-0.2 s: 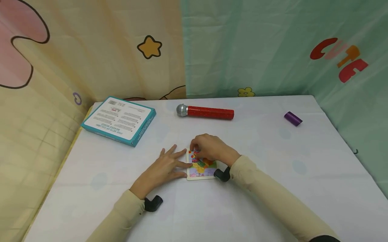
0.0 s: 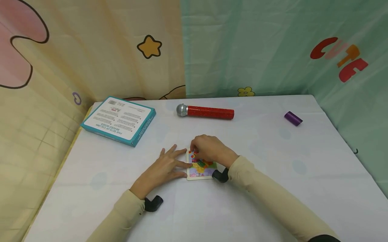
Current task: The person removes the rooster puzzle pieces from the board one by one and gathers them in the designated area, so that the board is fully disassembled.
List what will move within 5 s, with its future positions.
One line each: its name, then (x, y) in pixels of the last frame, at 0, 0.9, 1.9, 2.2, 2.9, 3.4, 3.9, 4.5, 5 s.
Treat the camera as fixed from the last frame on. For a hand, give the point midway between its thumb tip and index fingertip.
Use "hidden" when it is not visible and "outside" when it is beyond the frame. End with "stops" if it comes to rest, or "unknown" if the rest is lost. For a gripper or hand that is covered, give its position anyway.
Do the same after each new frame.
puzzle piece with rooster head and sun: (192, 155) (192, 155) (192, 154) (193, 154) (194, 155) (210, 152) (231, 152) stops
right hand: (191, 156) (192, 155) (191, 155) (191, 154) (192, 154) (209, 149) (229, 147) (229, 148) (225, 145)

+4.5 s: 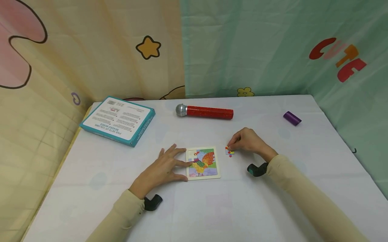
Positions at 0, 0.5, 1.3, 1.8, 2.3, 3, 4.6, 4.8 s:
puzzle piece with blue sky: (202, 153) (202, 153) (201, 154) (201, 154) (201, 153) (231, 149) (242, 150) (241, 150)
right hand: (228, 148) (224, 145) (197, 155) (197, 155) (199, 149) (227, 147) (240, 147) (240, 147)

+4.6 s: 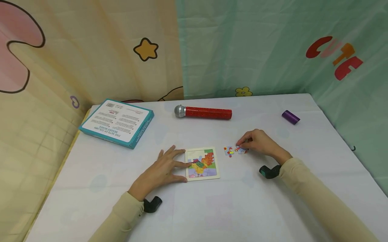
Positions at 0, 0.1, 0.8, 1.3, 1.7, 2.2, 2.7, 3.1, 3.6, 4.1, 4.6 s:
green and red corner puzzle piece: hidden hidden hidden (209, 154) (209, 154) (209, 155) (208, 156) (208, 157) (209, 155) (209, 153) (225, 152)
right hand: (239, 147) (239, 147) (230, 144) (209, 155) (209, 156) (207, 158) (204, 154) (204, 153) (202, 152) (206, 152) (222, 147)

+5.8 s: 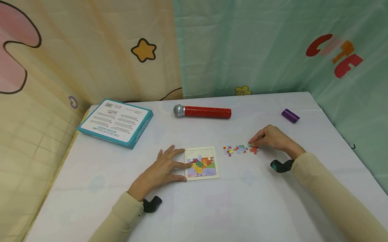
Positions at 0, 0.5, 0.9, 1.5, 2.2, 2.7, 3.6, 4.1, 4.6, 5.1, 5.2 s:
lavender and green edge puzzle piece: (193, 163) (193, 163) (193, 163) (193, 163) (191, 164) (191, 163) (201, 162) (226, 164) (232, 164) stops
left hand: (187, 175) (187, 175) (187, 172) (188, 165) stops
right hand: (250, 145) (251, 145) (237, 143) (194, 162) (192, 165) (191, 164) (205, 161) (227, 162) (232, 160) stops

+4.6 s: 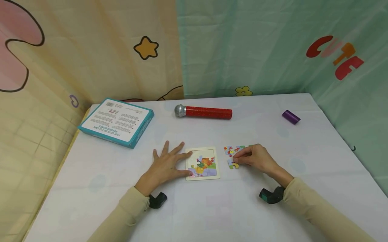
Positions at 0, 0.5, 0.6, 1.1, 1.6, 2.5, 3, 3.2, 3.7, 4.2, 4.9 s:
puzzle piece with rooster body: (201, 163) (201, 163) (201, 163) (201, 163) (201, 163) (201, 162) (202, 162) (203, 162) (218, 163) (243, 164) (246, 163)
right hand: (233, 160) (233, 160) (233, 160) (233, 162) (225, 156) (202, 163) (203, 163) (204, 163) (219, 159) (245, 160) (248, 159)

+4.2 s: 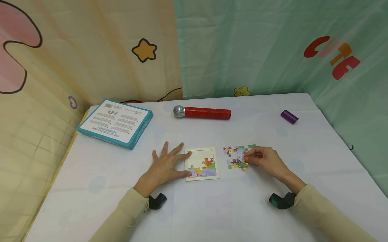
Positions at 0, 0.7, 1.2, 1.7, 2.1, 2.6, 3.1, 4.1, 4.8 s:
orange and green edge puzzle piece: (209, 162) (209, 162) (209, 162) (209, 162) (209, 162) (208, 162) (208, 164) (212, 162) (256, 160)
right hand: (243, 160) (246, 159) (246, 156) (220, 159) (210, 164) (210, 164) (212, 164) (216, 160) (257, 156)

